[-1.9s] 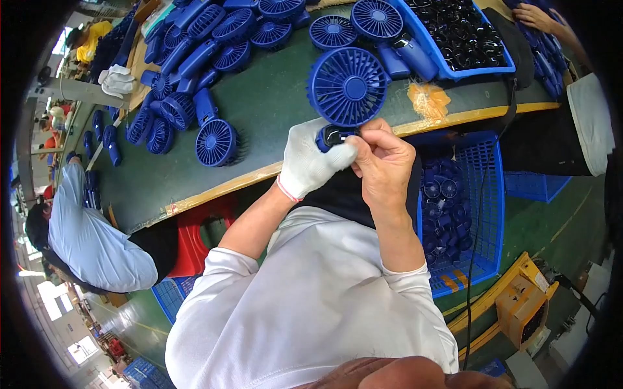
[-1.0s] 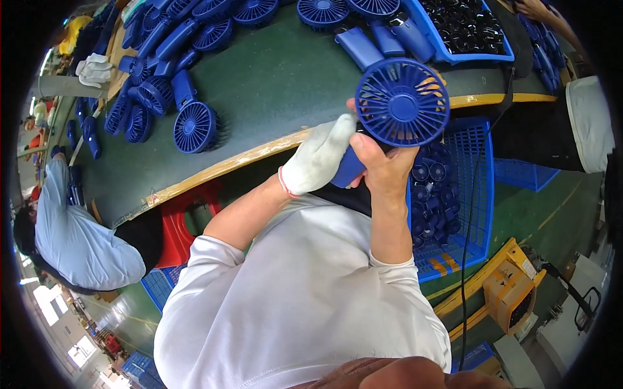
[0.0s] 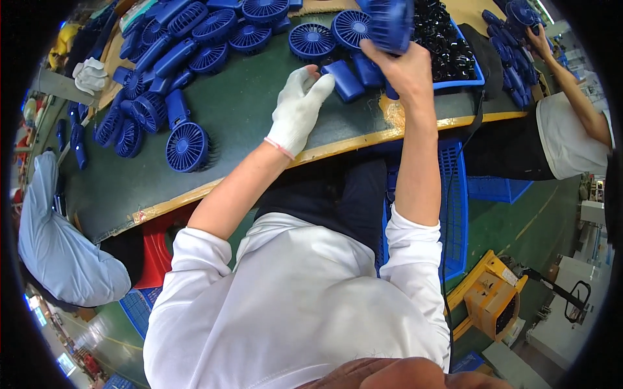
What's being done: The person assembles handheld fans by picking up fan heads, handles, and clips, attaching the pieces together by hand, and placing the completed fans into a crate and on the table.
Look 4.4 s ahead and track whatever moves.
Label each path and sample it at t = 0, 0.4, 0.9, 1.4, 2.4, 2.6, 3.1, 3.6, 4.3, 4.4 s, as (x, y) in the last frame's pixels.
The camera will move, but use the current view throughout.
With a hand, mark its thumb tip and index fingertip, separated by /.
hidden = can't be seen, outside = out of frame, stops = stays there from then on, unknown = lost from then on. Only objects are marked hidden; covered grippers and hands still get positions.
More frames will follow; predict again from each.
blue handheld fan: (389, 37) (362, 44) (370, 38) (335, 29) (404, 206) (408, 192) hidden hidden hidden hidden
bunch of blue handheld fans: (341, 53) (323, 51) (339, 34) (371, 22) (414, 182) (416, 175) hidden hidden hidden hidden
blue handheld fan: (184, 135) (184, 135) (184, 135) (184, 135) (184, 135) (184, 135) (184, 135) (184, 135) (172, 127) (203, 135)
large blue crate of fans: (440, 204) (440, 204) (440, 204) (440, 204) (440, 204) (440, 204) (440, 204) (440, 204) (431, 242) (431, 244)
left hand: (325, 76)/(311, 70) (336, 55)/(338, 61) (336, 39)/(327, 40) (313, 18)/(327, 23) (406, 195)/(388, 186) (410, 195)/(401, 184) (410, 195)/(407, 184) (401, 197)/(406, 179) (183, 134)/(170, 103) (215, 140)/(199, 101)
right hand: (360, 50)/(375, 48) (358, 62)/(369, 49) (346, 54)/(350, 43) (333, 35)/(326, 30) (401, 204)/(395, 200) (409, 198)/(402, 191) (405, 177)/(401, 176) (384, 190)/(382, 192) (372, 196)/(375, 196) (373, 196)/(373, 197)

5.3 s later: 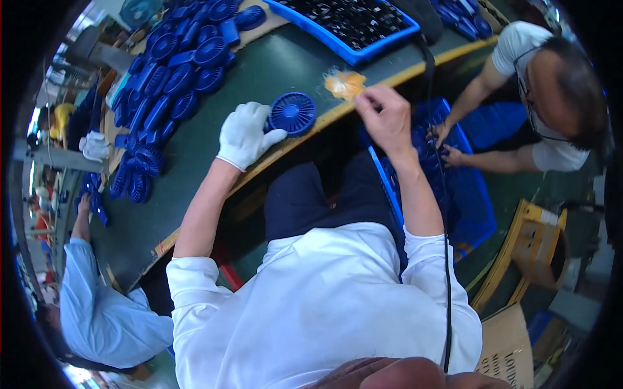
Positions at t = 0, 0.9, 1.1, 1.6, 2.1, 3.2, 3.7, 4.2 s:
blue handheld fan: (282, 116) (316, 101) (316, 103) (280, 79) (254, 70) (297, 70) (324, 63) (323, 62)
black plastic clip: hidden hidden hidden (326, 11) (262, 77) (284, 88) (294, 81) (289, 78)
left hand: (283, 133)/(266, 112) (310, 116)/(289, 111) (310, 118)/(289, 114) (270, 85)/(272, 105) (239, 76)/(263, 80) (292, 104)/(291, 97) (295, 106)/(286, 91) (289, 97)/(278, 88)
right hand: (358, 98)/(362, 99) (332, 15)/(330, 8) (328, 15)/(326, 7) (327, 15)/(324, 3) (262, 86)/(263, 74) (278, 83)/(279, 78) (286, 85)/(267, 71) (270, 100)/(265, 68)

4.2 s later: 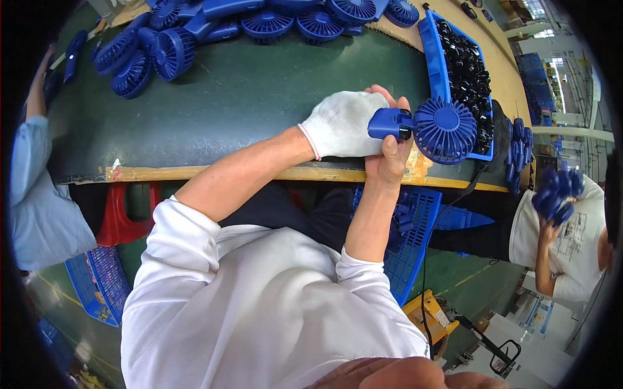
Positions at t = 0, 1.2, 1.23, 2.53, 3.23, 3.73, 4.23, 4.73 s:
blue handheld fan: (426, 128) (434, 116) stops
blue handheld fan: hidden (330, 39) (332, 50) (364, 86) (373, 83) (369, 94) (376, 104) (411, 98)
black plastic clip: hidden hidden hidden (426, 133) (353, 104) (362, 105) (356, 118) hidden
left hand: (386, 138)/(384, 118) (302, 63)/(307, 26) (304, 74)/(308, 37) (355, 92)/(333, 103) (369, 114)/(347, 116) (357, 84)/(357, 121) (339, 84)/(358, 98) (317, 37)/(312, 7)
right hand: (386, 142)/(399, 95) (454, 99)/(452, 102) (452, 97)/(451, 98) (423, 137)/(432, 126) (362, 111)/(353, 112) (390, 100)/(354, 106) (346, 111)/(366, 97) (401, 106)/(405, 107)

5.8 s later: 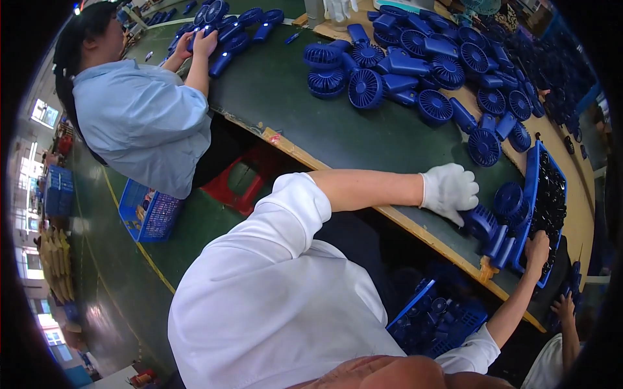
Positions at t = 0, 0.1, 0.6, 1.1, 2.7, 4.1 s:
blue handheld fan: (475, 219) (475, 224) (481, 230) (474, 162) (478, 190) (496, 228)
blue handheld fan: hidden hidden hidden (423, 104) (423, 104) (474, 167)
left hand: (458, 223)/(460, 200) (459, 228)/(460, 205) (461, 234)/(456, 211) (473, 175)/(468, 182) (470, 186)/(454, 209) (462, 172)/(460, 152)
right hand: (528, 240)/(535, 239) (530, 240)/(536, 238) (537, 239)/(535, 242) (535, 235)/(536, 231) (478, 203)/(454, 205) (516, 227)/(518, 235)

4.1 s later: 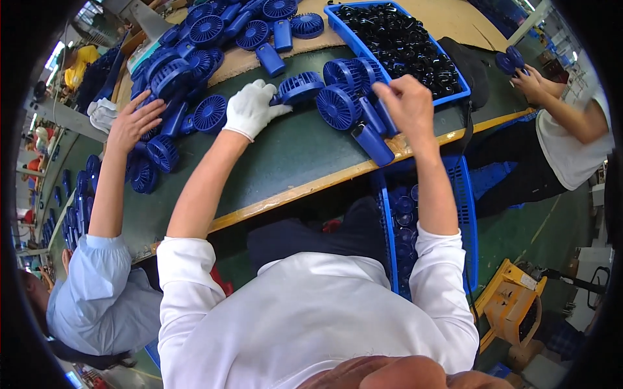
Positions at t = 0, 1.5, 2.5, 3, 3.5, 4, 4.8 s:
blue handheld fan: (352, 88) (352, 88) (352, 88) (352, 88) (352, 88) (354, 90) (388, 151)
blue handheld fan: (350, 121) (350, 121) (350, 121) (350, 121) (350, 121) (350, 113) (379, 185)
blue handheld fan: (292, 91) (267, 90) (289, 101) (292, 106) (318, 116) (308, 120) (330, 193)
black plastic clip: hidden (311, 81) (294, 111) hidden hidden hidden hidden
left hand: (285, 109)/(268, 98) (263, 92)/(288, 109) (270, 99)/(300, 126) (276, 114)/(289, 105) (275, 115)/(285, 112) (266, 100)/(273, 101) (257, 99)/(267, 101)
right hand: (374, 87)/(386, 88) (316, 85)/(312, 77) (308, 93)/(293, 121) (278, 131)/(285, 109) (324, 138)/(340, 123) (314, 135)/(338, 119) (350, 215)/(363, 203)

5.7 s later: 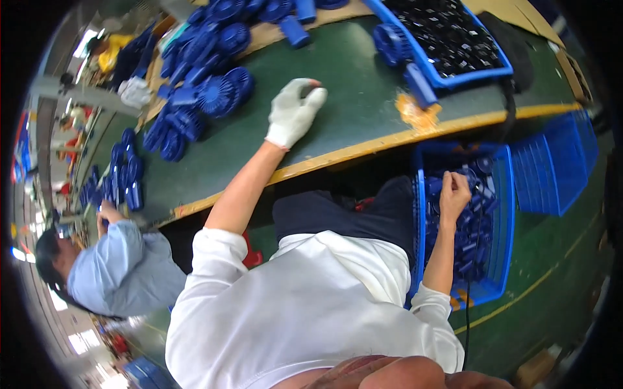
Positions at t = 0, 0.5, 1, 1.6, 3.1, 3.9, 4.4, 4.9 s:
blue handheld fan: (206, 96) (216, 93) (305, 103) (340, 96) (284, 68) (347, 67) (370, 60) (378, 68)
blue handheld fan: hidden (235, 85) (235, 85) (235, 85) (235, 85) (235, 85) (240, 90) (262, 107)
left hand: (319, 93)/(313, 85) (215, 117)/(202, 80) (288, 113)/(289, 91) (335, 108)/(319, 97) (280, 75)/(296, 78) (311, 68)/(341, 92) (248, 94)/(229, 84) (251, 106)/(253, 86)
right hand: (445, 173)/(447, 173) (452, 56)/(459, 55) (426, 40)/(426, 39) (441, 30)/(435, 18) (292, 93)/(311, 89) (322, 80)/(328, 69) (372, 77)/(384, 73) (418, 32)/(418, 28)

